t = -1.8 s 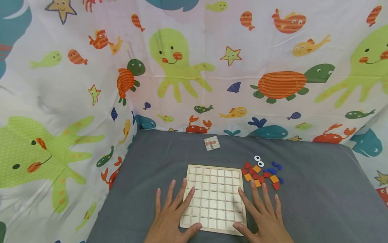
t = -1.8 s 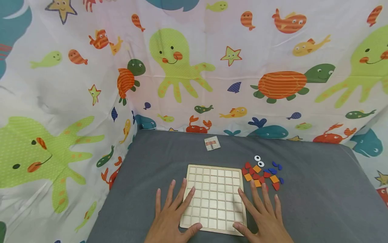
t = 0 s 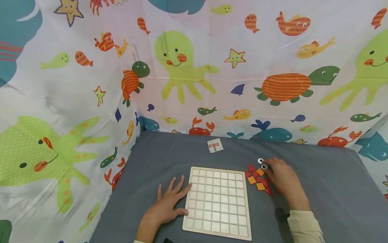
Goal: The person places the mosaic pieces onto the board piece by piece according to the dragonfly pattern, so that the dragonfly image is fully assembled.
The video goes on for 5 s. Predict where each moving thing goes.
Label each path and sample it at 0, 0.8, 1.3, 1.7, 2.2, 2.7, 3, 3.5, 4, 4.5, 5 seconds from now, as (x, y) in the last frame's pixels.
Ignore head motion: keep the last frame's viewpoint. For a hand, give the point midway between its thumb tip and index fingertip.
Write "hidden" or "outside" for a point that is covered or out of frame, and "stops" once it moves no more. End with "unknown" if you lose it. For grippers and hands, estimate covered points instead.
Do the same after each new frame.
white round eye piece: (264, 167) (254, 165) (222, 174) (213, 178) (209, 180) stops
right hand: (264, 167) (254, 166) (222, 175) (213, 179) (210, 181) (209, 180) (209, 181) (209, 180) (219, 169) (250, 159) (262, 160)

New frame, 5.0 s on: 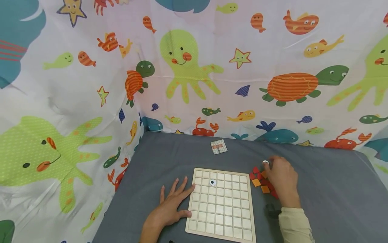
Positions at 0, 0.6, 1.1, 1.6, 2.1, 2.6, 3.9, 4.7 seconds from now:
white round eye piece: (266, 163) (265, 163) (263, 162) (259, 158) (241, 163) (224, 178) (220, 183) (220, 183)
right hand: (267, 162) (265, 164) (264, 164) (258, 159) (241, 164) (225, 179) (220, 184) (219, 184)

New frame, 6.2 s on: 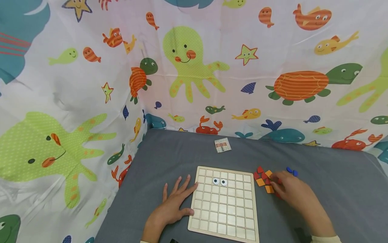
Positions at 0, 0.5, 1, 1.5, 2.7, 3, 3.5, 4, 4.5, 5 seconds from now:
red quarter-circle piece: (267, 182) (267, 182) (267, 180) (263, 181) (219, 186) (217, 189) stops
right hand: (270, 181) (268, 184) (267, 183) (262, 181) (220, 186) (218, 188) stops

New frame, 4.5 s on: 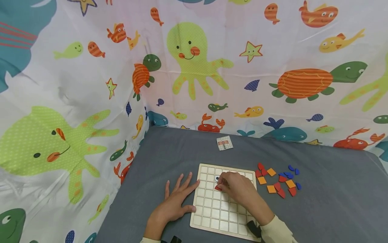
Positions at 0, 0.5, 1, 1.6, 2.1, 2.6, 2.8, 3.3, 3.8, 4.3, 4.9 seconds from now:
right hand: (219, 186) (219, 188) (219, 187) (221, 188) (221, 187) (226, 187) (233, 186) (262, 183) (277, 187) (277, 188) (274, 186)

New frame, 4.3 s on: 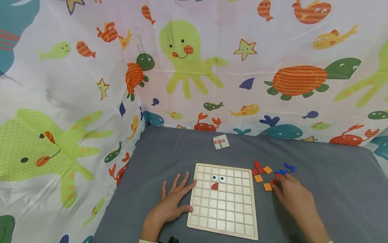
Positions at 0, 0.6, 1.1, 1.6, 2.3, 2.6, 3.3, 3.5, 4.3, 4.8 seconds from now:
red quarter-circle piece: (273, 182) (271, 181) (270, 181) (252, 180) (227, 186) (224, 187) stops
right hand: (273, 186) (271, 184) (269, 184) (252, 182) (227, 187) (224, 188) (224, 188) (224, 188) (224, 194) (225, 195)

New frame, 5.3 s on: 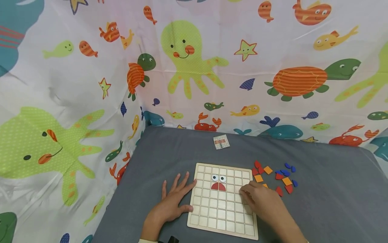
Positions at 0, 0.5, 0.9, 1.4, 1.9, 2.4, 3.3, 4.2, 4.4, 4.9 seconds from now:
red quarter-circle piece: (279, 192) (279, 192) (278, 192) (274, 191) (262, 187) (221, 192) (213, 195) stops
right hand: (242, 193) (266, 188) (278, 193) (274, 192) (257, 185) (223, 191) (216, 197) (219, 198) stops

